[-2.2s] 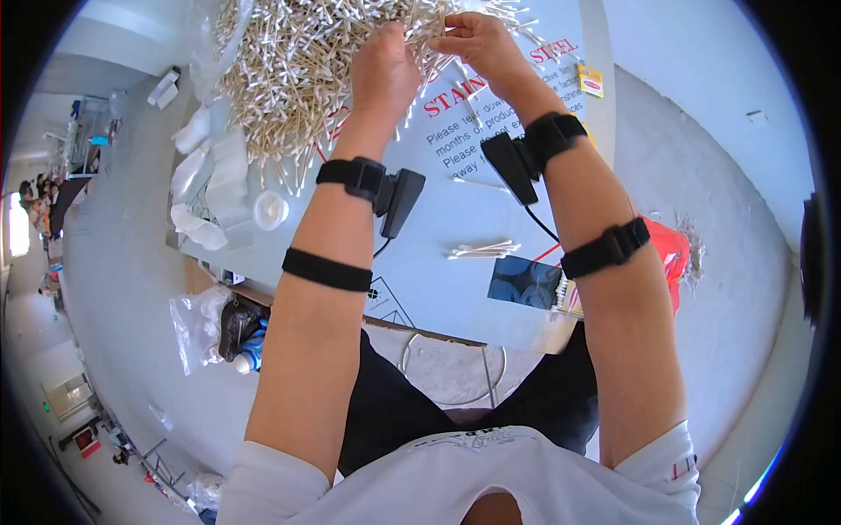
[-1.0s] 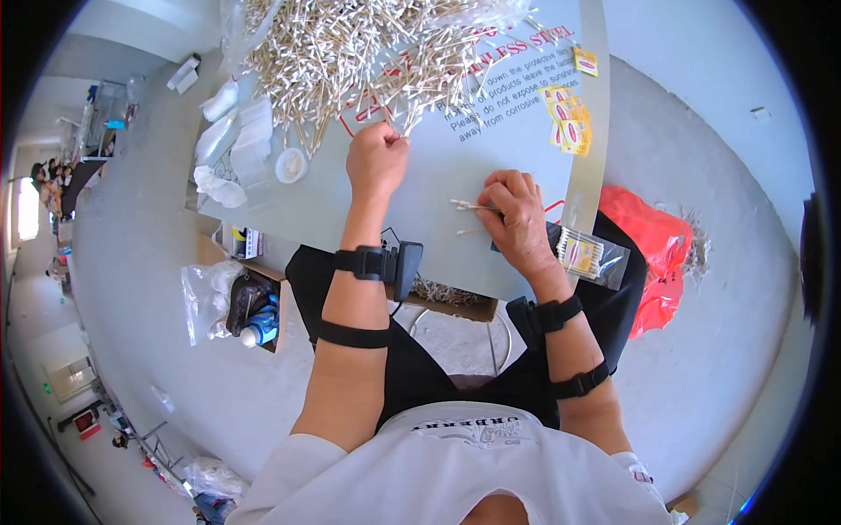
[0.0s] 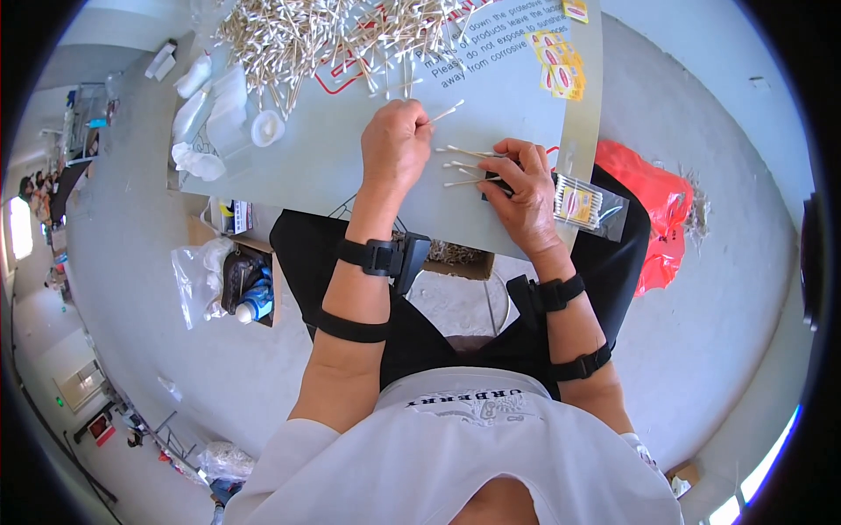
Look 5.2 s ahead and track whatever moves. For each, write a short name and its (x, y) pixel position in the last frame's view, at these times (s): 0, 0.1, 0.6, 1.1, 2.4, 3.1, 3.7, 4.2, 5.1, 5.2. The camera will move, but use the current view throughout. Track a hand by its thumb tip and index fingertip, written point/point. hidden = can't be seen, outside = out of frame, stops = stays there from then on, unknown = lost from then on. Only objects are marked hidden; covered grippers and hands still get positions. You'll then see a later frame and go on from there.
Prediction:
left hand: (429, 129)/(421, 128) (428, 129)/(420, 127) (442, 125)/(435, 122) (377, 106)/(376, 94) (404, 104)/(398, 104) (388, 98)/(390, 95) (392, 108)/(386, 110) (464, 120)/(463, 114) (433, 66)/(426, 22) (428, 61)/(417, 19)
right hand: (487, 187)/(487, 167) (487, 186)/(487, 168) (487, 188)/(489, 176) (489, 134)/(488, 107) (480, 126)/(479, 120) (477, 128)/(471, 96) (474, 125)/(471, 97) (489, 129)/(496, 117) (461, 65)/(468, 62) (475, 75)/(478, 71)

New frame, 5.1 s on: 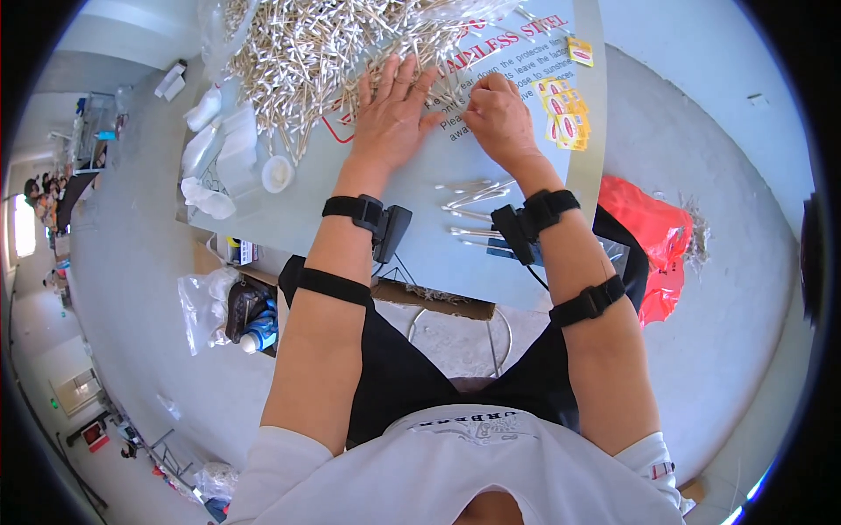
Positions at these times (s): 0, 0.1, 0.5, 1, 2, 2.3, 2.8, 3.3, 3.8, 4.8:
bunch of wooden cotton swabs: (476, 210) (476, 210) (476, 210) (476, 210) (496, 191) (497, 208) (493, 212) (503, 218) (507, 217) (516, 227)
left hand: (442, 114)/(436, 69) (437, 108)/(428, 64) (436, 111)/(430, 68) (424, 106)/(415, 63) (501, 210)/(486, 153) (503, 220)/(481, 166) (446, 176)/(443, 143) (501, 235)/(499, 177) (494, 185)/(481, 145) (517, 259)/(515, 203)
right hand: (470, 113)/(477, 110) (483, 124)/(487, 120) (448, 104)/(457, 95) (481, 124)/(484, 126) (530, 188)/(526, 169) (537, 199)/(533, 176) (550, 184)/(542, 161) (533, 211)/(532, 175) (541, 188)/(539, 163) (520, 253)/(528, 216)

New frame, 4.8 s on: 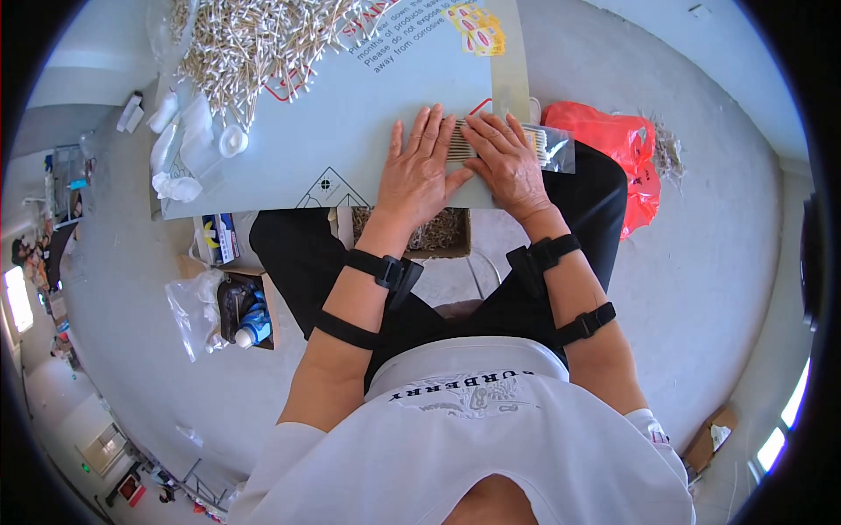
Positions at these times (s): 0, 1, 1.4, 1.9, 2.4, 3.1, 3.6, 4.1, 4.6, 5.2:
clear swab packet with yellow label: (545, 148) (530, 145) (524, 144) (527, 146) (529, 142) (531, 141) (531, 133) stops
bunch of wooden cotton swabs: (457, 139) (472, 138) (490, 141) (498, 141) hidden hidden hidden hidden hidden hidden
bunch of wooden cotton swabs: hidden hidden hidden hidden hidden hidden hidden (364, 78) (375, 83) (394, 110)
left hand: (467, 169)/(450, 117) (482, 166)/(460, 113) (503, 170)/(482, 118) (503, 167)/(490, 120) (488, 121)/(475, 92) (486, 115)/(469, 90) (319, 82)/(304, 77) (337, 97)/(333, 73) (342, 88)/(354, 62) (354, 95)/(352, 90)

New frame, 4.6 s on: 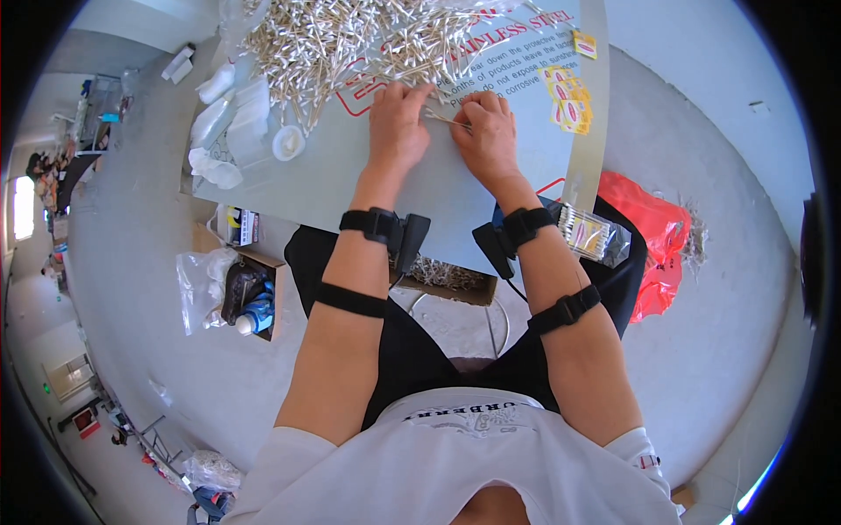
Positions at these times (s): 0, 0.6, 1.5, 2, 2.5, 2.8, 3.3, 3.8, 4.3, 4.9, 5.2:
bunch of wooden cotton swabs: (447, 119) (461, 155) (477, 186) stops
left hand: (414, 116)/(433, 92) (425, 128)/(425, 123) (396, 88)/(427, 62) (382, 80)/(397, 55) (452, 140)/(454, 108) (448, 143)/(450, 126) (443, 133)/(445, 130) (444, 135)/(446, 127) (443, 132)/(455, 120) (462, 88)/(491, 80) (416, 89)/(442, 66)
right hand: (459, 125)/(460, 120) (482, 162)/(483, 148) (460, 125)/(474, 96) (466, 92)/(470, 89) (503, 140)/(503, 116) (500, 152)/(504, 139) (500, 161)/(505, 158) (496, 173)/(504, 165) (490, 144)/(504, 135) (482, 106)/(489, 106) (504, 138)/(507, 138)

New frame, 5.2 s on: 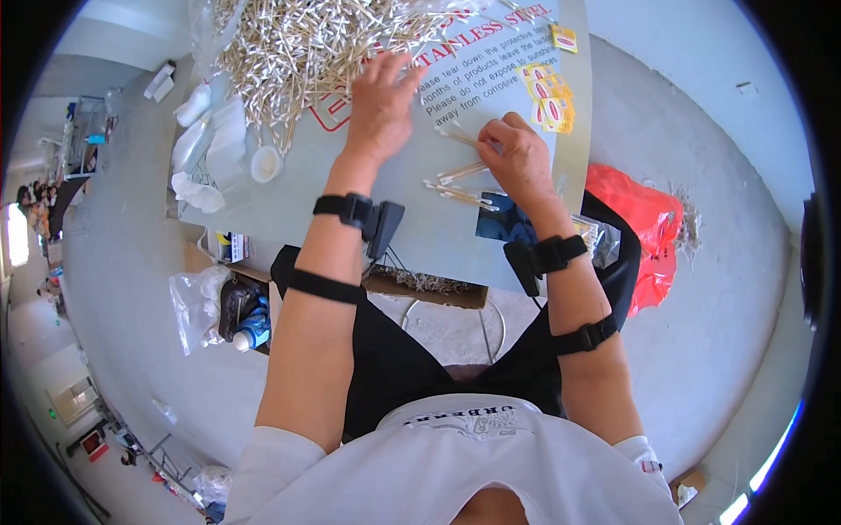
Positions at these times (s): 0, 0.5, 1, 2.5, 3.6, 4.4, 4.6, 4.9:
bunch of wooden cotton swabs: (459, 188) (478, 175) (476, 190) (469, 186) hidden (492, 208) stops
left hand: (394, 97)/(419, 71) (489, 191)/(470, 139) (455, 171)/(425, 128) (445, 253)/(444, 247) (404, 132)/(402, 131) (468, 179)/(459, 143) (484, 201)/(467, 151) (493, 231)/(484, 175)
right hand: (487, 142)/(490, 142) (504, 151)/(500, 149) (536, 177)/(529, 152) (487, 206)/(489, 202) unknown

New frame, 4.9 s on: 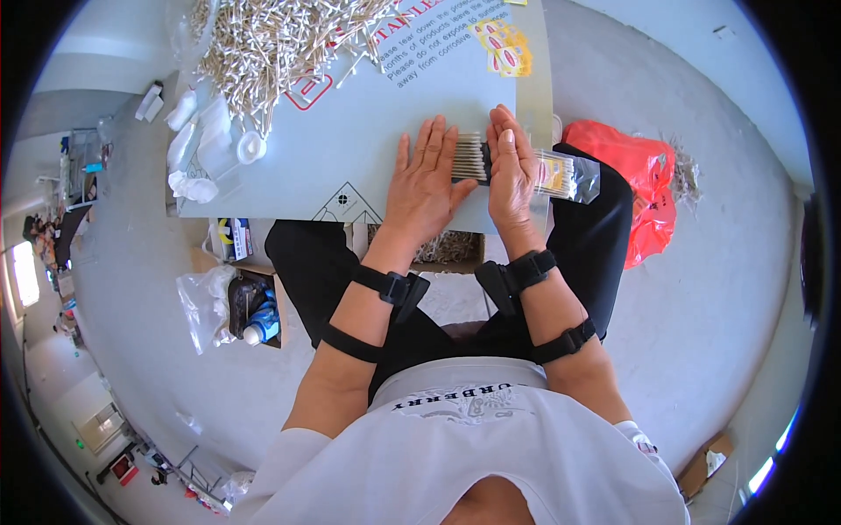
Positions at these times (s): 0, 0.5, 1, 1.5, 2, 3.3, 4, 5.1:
clear swab packet with yellow label: (562, 175) (562, 175) (562, 175) (551, 170) (551, 170) (545, 171) (545, 169) (551, 173)
bunch of wooden cotton swabs: (467, 156) (470, 156) (469, 156) (478, 156) (515, 165) hidden hidden hidden
left hand: (470, 182)/(451, 128) (453, 134)/(424, 98) (473, 181)/(460, 129) (484, 185)/(466, 133) (522, 196)/(508, 142) (514, 141)/(502, 108) (360, 70)/(343, 65) (378, 128)/(375, 125)
right hand: (510, 129)/(500, 108) (495, 125)/(489, 108) (479, 173)/(477, 137) (540, 169)/(555, 135) (539, 168)/(553, 136) (574, 145)/(553, 155) (534, 145)/(536, 132) (438, 123)/(441, 117)

